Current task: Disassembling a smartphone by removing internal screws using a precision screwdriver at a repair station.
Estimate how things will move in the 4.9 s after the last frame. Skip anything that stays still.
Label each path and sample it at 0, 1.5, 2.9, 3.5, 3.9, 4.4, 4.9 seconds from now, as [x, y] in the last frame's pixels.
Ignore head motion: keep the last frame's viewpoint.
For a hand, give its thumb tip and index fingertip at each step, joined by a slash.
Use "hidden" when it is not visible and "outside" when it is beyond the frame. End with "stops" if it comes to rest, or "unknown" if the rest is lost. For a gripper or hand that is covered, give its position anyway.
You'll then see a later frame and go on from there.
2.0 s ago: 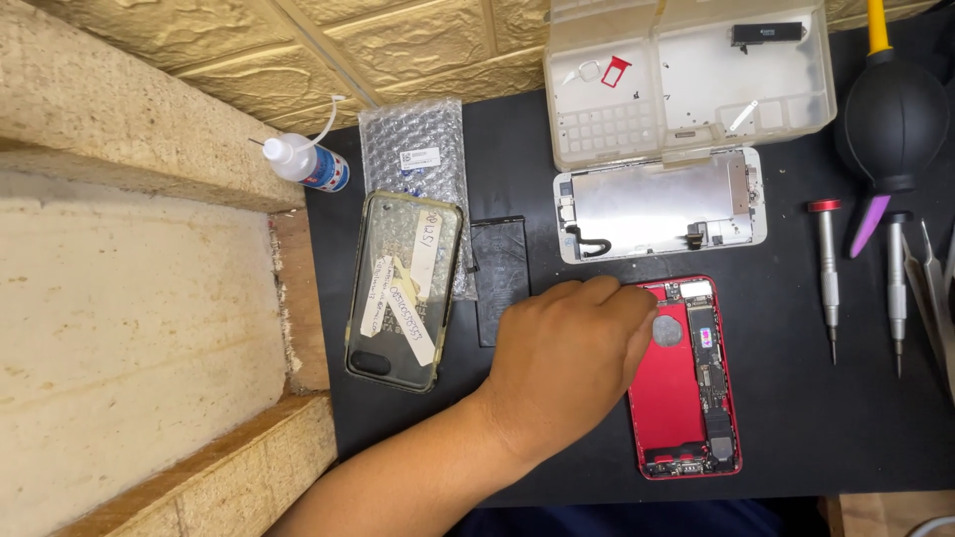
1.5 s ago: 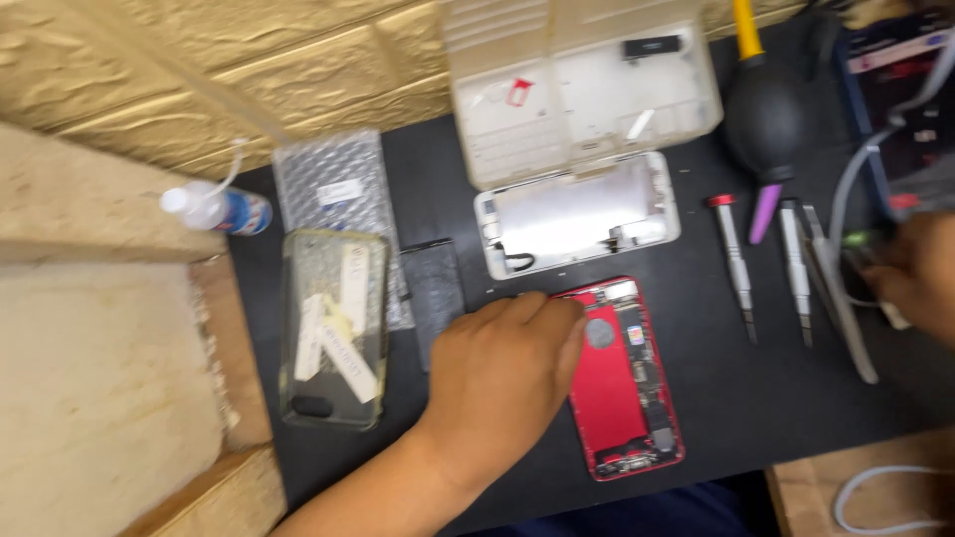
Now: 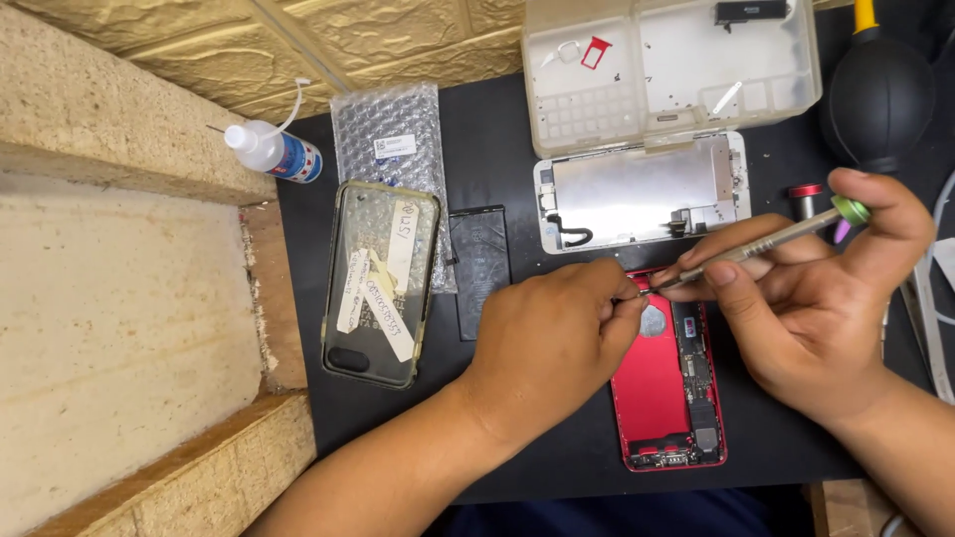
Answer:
green-capped precision screwdriver: [754, 249] [819, 246] [809, 264] [798, 270] [812, 260] [816, 254] [808, 255]
left hand: [629, 303]/[619, 308] [638, 309]/[616, 291] [628, 323]/[671, 273] [628, 324]/[672, 273] [639, 321]/[671, 273] [643, 318]/[670, 273] [666, 315]/[642, 312]
right hand: [718, 271]/[820, 201] [766, 257]/[896, 178] [763, 268]/[887, 200] [752, 275]/[868, 223] [770, 262]/[746, 262] [799, 255]/[763, 250] [784, 254]/[765, 255]

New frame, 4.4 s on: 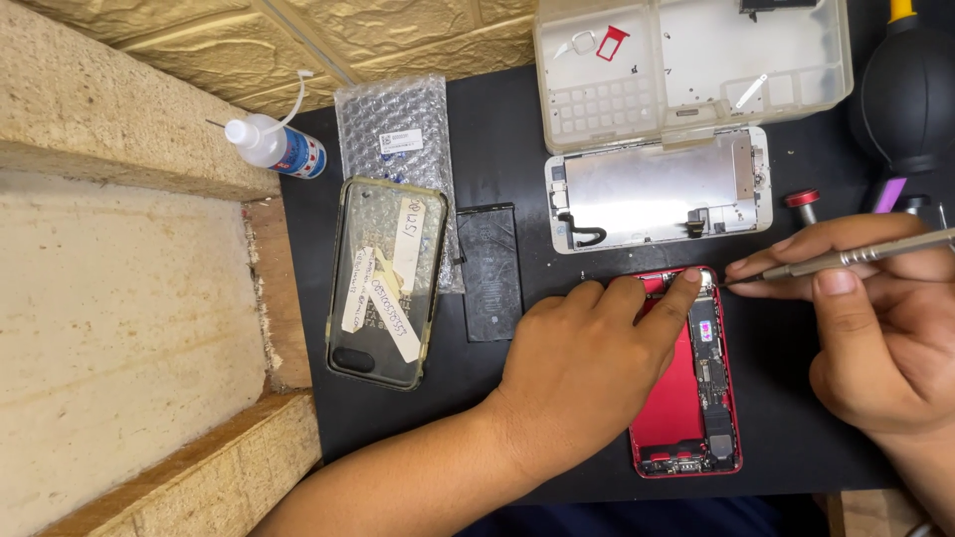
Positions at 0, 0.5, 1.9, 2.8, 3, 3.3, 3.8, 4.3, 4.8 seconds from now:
green-capped precision screwdriver: [851, 258] [843, 259] [801, 270] [844, 289] [839, 289] [838, 287] [835, 290] [833, 289] [851, 270]
left hand: [661, 321]/[691, 275] [686, 319]/[661, 316] [690, 329]/[645, 316] [687, 321]/[701, 277] stops
right hand: [832, 259]/[792, 253] [816, 258]/[794, 258] [772, 283]/[889, 197] [792, 275]/[946, 268] [784, 272]/[931, 268] [777, 269]/[925, 263] [786, 274]/[928, 270] [780, 271]/[918, 267] [791, 254]/[803, 266]

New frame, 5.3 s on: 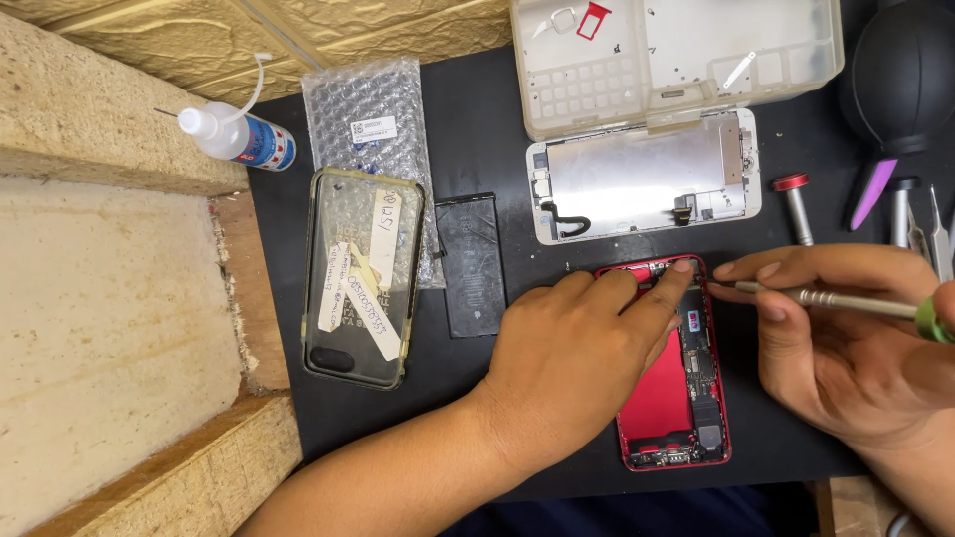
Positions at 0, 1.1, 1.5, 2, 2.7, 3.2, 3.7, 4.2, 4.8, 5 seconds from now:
green-capped precision screwdriver: [825, 300] [821, 283] [821, 282] [824, 276] [826, 275] [821, 272] [814, 274] [799, 286] [790, 289] [791, 290]
right hand: [780, 290]/outside [777, 275]/[925, 253] [777, 277]/[928, 250] [778, 276]/[940, 239] [785, 266]/[859, 226] [783, 269]/[949, 224] [772, 268]/[931, 228] [771, 296]/[883, 264] [763, 295]/[867, 275] [743, 293]/[871, 271]

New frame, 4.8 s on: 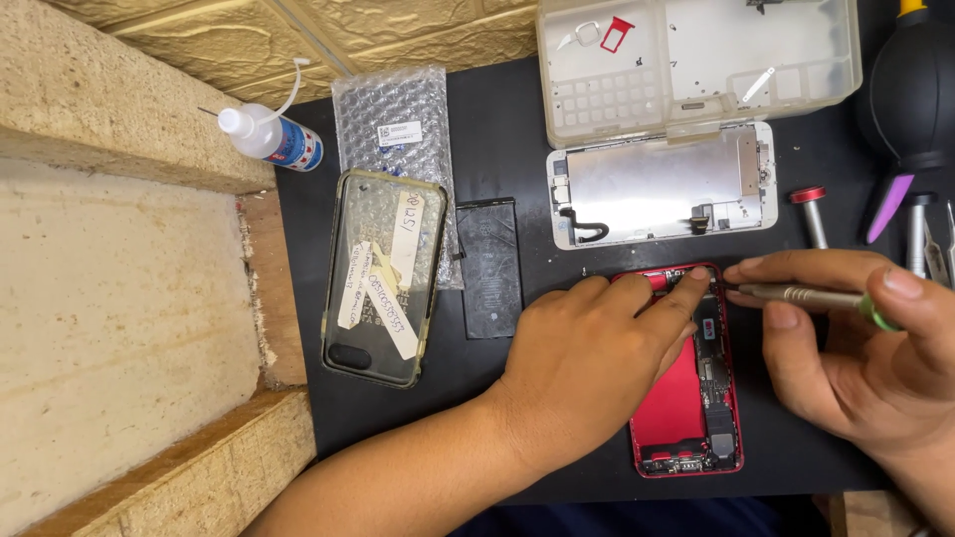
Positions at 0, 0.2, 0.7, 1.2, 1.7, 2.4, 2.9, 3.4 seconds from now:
green-capped precision screwdriver: [809, 297] [809, 298] [807, 295] [812, 296] [815, 295] [813, 298] [814, 297] [842, 289]
left hand: [687, 321]/[699, 270] [687, 318]/[698, 270] [690, 321]/[699, 270] [690, 321]/[699, 270] [689, 326]/[700, 273] [686, 328]/[700, 272] [687, 325]/[700, 272] [648, 327]/[695, 275]
right hand: [780, 304]/[887, 283] [760, 301]/[891, 279] [755, 301]/[887, 275] [779, 307]/[886, 278] [780, 312]/[896, 272] [770, 304]/[891, 283] [769, 309]/[888, 281] [806, 285]/[871, 258]

